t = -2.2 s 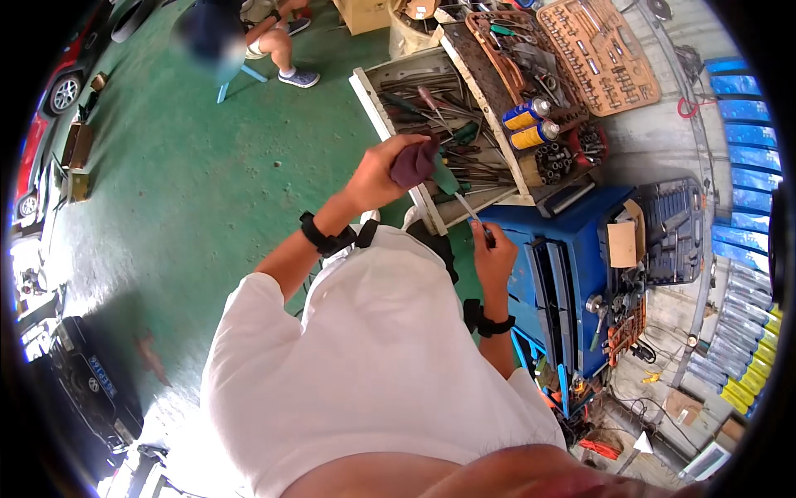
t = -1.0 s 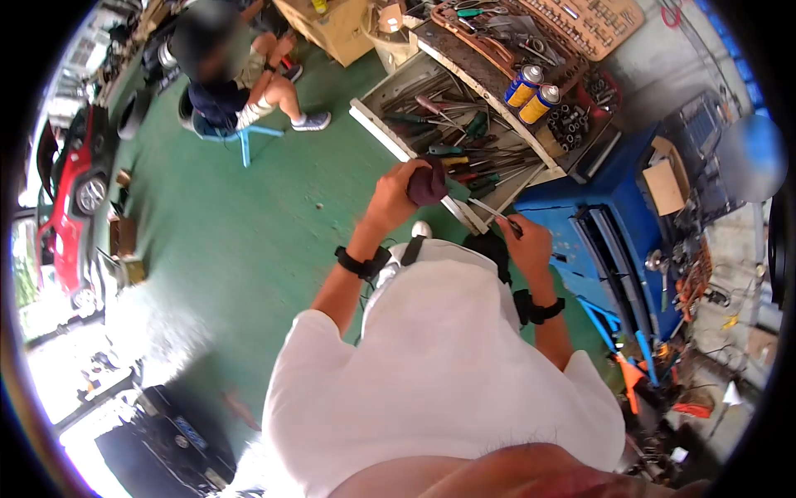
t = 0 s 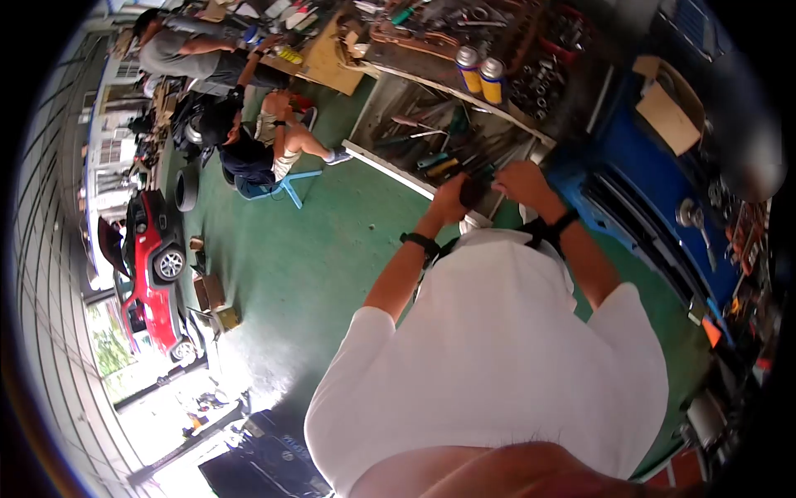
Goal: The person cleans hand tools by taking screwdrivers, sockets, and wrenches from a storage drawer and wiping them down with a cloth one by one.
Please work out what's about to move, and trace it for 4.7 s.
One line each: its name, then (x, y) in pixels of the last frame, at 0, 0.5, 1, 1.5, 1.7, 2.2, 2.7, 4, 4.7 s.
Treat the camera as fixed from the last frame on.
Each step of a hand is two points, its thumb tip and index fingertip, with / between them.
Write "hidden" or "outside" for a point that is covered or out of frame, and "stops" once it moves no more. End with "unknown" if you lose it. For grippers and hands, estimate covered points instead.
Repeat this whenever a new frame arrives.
maroon cloth: (473, 190) (457, 176) (486, 169) (482, 176) (475, 174) (488, 177) (457, 179) (466, 171) (489, 173)
large steel socket: hidden hidden hidden hidden hidden hidden hidden (472, 161) (486, 152)
left hand: (474, 199)/(471, 180) (461, 186)/(451, 169) (499, 181)/(488, 166) (498, 185)/(485, 171) (489, 190)/(469, 171) (497, 175)/(487, 155) (451, 172)/(456, 179) (487, 176)/(465, 149) (493, 191)/(495, 168)
right hand: (497, 189)/(504, 182) (523, 202)/(523, 200) (563, 219)/(562, 214) (554, 199)/(552, 192) (554, 153)/(554, 147) (554, 83)/(552, 69) (551, 76)/(552, 66) (486, 184)/(479, 137) (488, 162)/(485, 144)

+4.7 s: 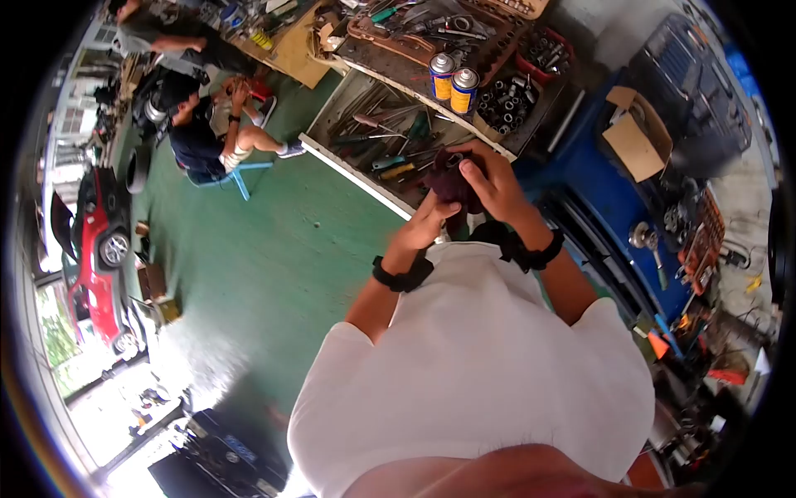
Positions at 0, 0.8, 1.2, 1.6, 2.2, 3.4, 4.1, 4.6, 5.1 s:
maroon cloth: (453, 182) (491, 184) (502, 190) (580, 217) (626, 222) (611, 233) (586, 240) (582, 227) (590, 237)
large steel socket: (453, 161) (504, 165) (509, 179) (604, 204) (636, 213) hidden hidden hidden hidden
left hand: (455, 200)/(458, 177) (492, 202)/(488, 178) (512, 211)/(510, 190) (580, 231)/(580, 212) (632, 239)/(631, 214) (610, 239)/(607, 219) (581, 232)/(575, 224) (588, 228)/(576, 216) (593, 222)/(587, 213)
right hand: (454, 172)/(453, 153) (495, 184)/(504, 173) (513, 215)/(519, 166) (595, 239)/(598, 192) (639, 245)/(641, 193) (619, 235)/(628, 220) (605, 248)/(602, 231) (591, 221)/(592, 202) (607, 233)/(594, 225)

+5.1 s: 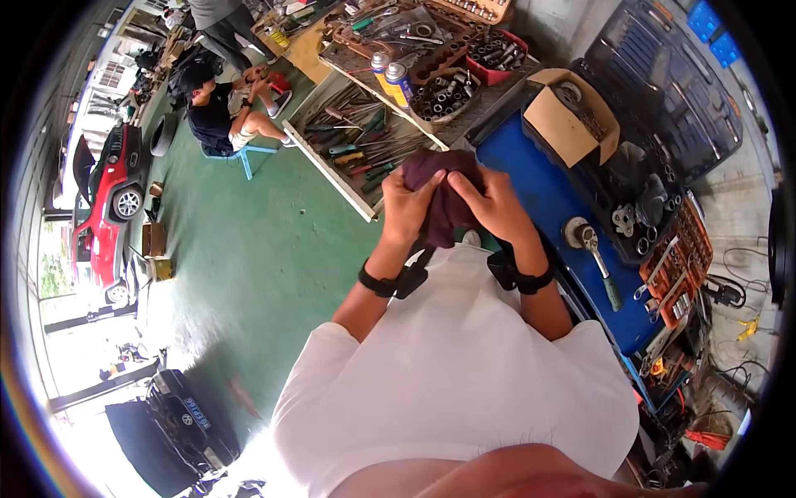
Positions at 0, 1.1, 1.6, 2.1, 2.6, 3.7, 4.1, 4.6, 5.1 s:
maroon cloth: (440, 189) (480, 171) (448, 130) (409, 130) (412, 126) (335, 119) (372, 131) (384, 154) (402, 157)
large steel socket: hidden hidden (472, 108) (437, 116) (422, 121) (349, 119) (376, 94) (411, 134) (427, 133)
left hand: (443, 172)/(440, 164) (476, 192)/(483, 159) (449, 129)/(440, 110) (427, 123)/(400, 116) (436, 128)/(413, 95) (331, 100)/(343, 86) (374, 129)/(367, 105) (395, 144)/(401, 118) (411, 145)/(418, 123)
right hand: (451, 180)/(453, 180) (483, 187)/(494, 161) (481, 127)/(471, 101) (443, 133)/(429, 85) (419, 136)/(426, 99) (360, 135)/(340, 100) (379, 111)/(376, 80) (404, 149)/(402, 110) (427, 154)/(427, 127)

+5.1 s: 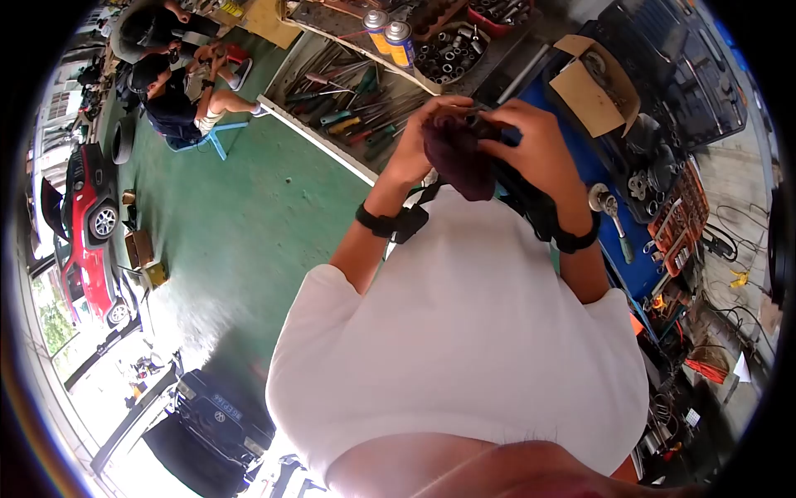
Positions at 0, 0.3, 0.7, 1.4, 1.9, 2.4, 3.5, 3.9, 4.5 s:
maroon cloth: (456, 153) (439, 144) (342, 125) (355, 148) (379, 131) (378, 128) (424, 102) (474, 98) (463, 158)
large steel socket: (485, 127) (458, 123) (492, 59) (467, 43) hidden hidden hidden hidden hidden
small chrome socket: hidden hidden hidden hidden hidden (449, 53) (444, 83) (489, 82) (458, 123)
left hand: (468, 140)/(469, 112) (443, 135)/(426, 106) (321, 122)/(316, 114) (330, 147)/(331, 130) (355, 126)/(365, 117) (368, 118)/(368, 100) (438, 116)/(437, 78) (481, 123)/(480, 74) (472, 163)/(466, 106)
right hand: (487, 151)/(485, 120) (463, 143)/(455, 111) (481, 70)/(494, 58) (469, 56)/(475, 47) (461, 54)/(460, 42) (456, 60)/(445, 54) (449, 97)/(448, 66) (487, 95)/(499, 72) (472, 135)/(471, 109)

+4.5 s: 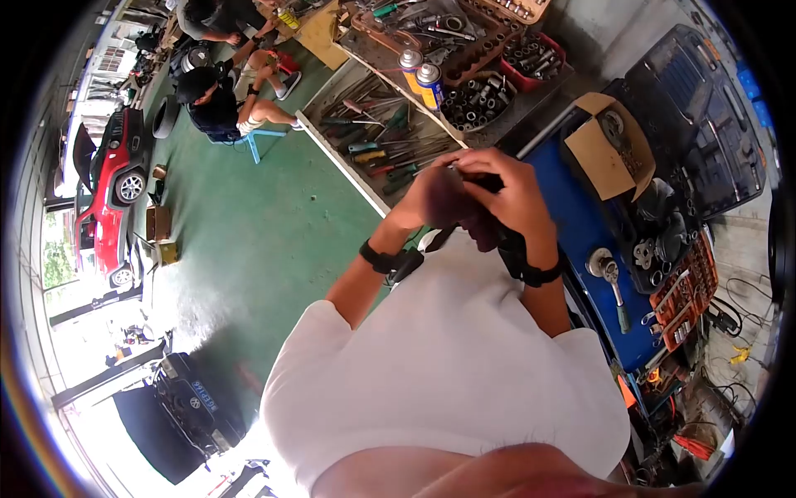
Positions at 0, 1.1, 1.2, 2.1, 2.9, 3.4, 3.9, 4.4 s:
maroon cloth: (455, 204) (540, 247) (535, 249) (533, 245) (480, 203) (466, 174) (459, 163) (460, 169)
small chrome socket: (455, 171) hidden hidden (534, 225) (486, 187) (471, 157) (463, 142) hidden
left hand: (463, 210)/(468, 155) (523, 244)/(552, 215) (522, 248)/(546, 222) (532, 246)/(535, 199) (478, 212)/(478, 148) (468, 181)/(458, 144) (460, 186)/(458, 135) (461, 176)/(463, 143)
right hand: (467, 183)/(468, 158) (557, 249)/(558, 229) (553, 252)/(554, 232) (544, 236)/(541, 219) (492, 199)/(490, 180) (467, 184)/(473, 151) (464, 169)/(469, 137) (470, 167)/(466, 145)

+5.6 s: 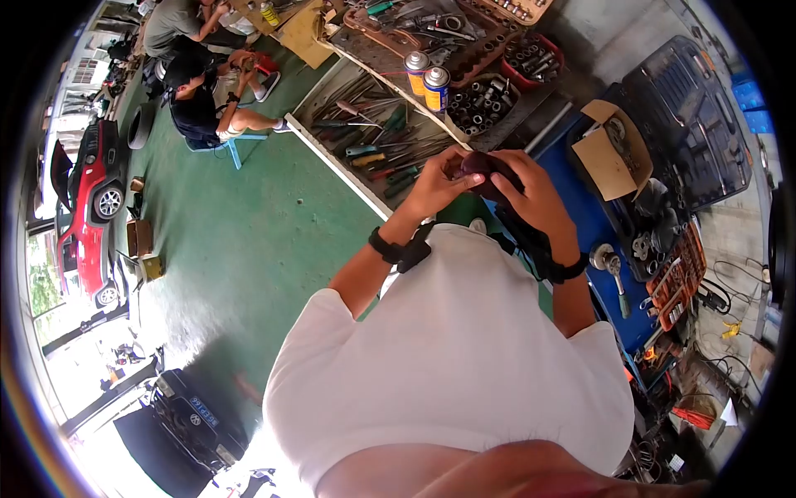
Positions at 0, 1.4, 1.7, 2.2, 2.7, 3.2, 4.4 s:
maroon cloth: (486, 173) (481, 161) (479, 170) (461, 162) (468, 183) (502, 225) (483, 195)
small chrome socket: hidden (492, 151) (492, 154) (470, 154) (481, 178) (521, 212) (502, 183)
left hand: (481, 181)/(478, 163) (483, 171)/(485, 165) (478, 172)/(479, 164) (473, 168)/(473, 154) (480, 190)/(476, 166) (509, 211)/(506, 199) (498, 196)/(491, 176)
right hand: (494, 177)/(494, 160) (499, 166)/(502, 149) (496, 168)/(496, 154) (479, 165)/(484, 150) (491, 193)/(493, 172) (524, 222)/(525, 200) (503, 196)/(502, 176)

